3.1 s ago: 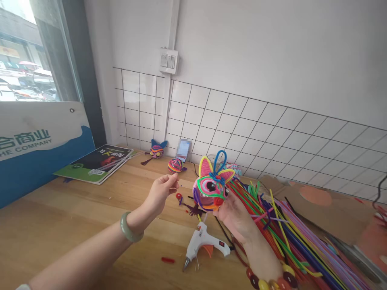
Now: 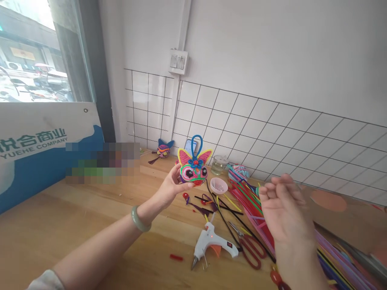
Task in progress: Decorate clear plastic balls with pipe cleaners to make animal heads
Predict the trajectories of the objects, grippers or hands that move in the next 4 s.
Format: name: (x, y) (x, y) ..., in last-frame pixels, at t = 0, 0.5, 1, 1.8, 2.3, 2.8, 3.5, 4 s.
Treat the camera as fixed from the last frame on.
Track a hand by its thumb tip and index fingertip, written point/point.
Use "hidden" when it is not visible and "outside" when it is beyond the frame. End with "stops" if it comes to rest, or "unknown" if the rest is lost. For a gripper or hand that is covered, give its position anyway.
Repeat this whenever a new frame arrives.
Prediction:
colorful pipe cleaner animal head with blue loop: (193, 170) (191, 169) (193, 172) (194, 174) (193, 177) (194, 178) (198, 177) (198, 180)
long red pipe cleaner: hidden hidden hidden (264, 181) (242, 181) (209, 199) (210, 198) (207, 201)
left hand: (194, 184)/(189, 165) (193, 180)/(188, 165) (195, 183)/(190, 168) (197, 185)/(189, 168) (201, 189)/(187, 170) (203, 190)/(190, 169) (195, 184)/(195, 168) (191, 175)/(195, 169)
right hand: (277, 181)/(281, 177) (242, 192)/(243, 190) (242, 203)/(244, 200) (262, 183)/(261, 182) (249, 195)/(247, 191) (222, 214)/(213, 205) (221, 214)/(212, 204) (219, 217)/(209, 208)

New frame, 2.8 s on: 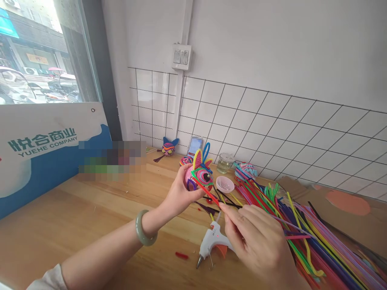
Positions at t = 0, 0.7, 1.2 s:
left hand: (208, 190)/(195, 167) (200, 183)/(200, 167) (196, 174)/(200, 168)

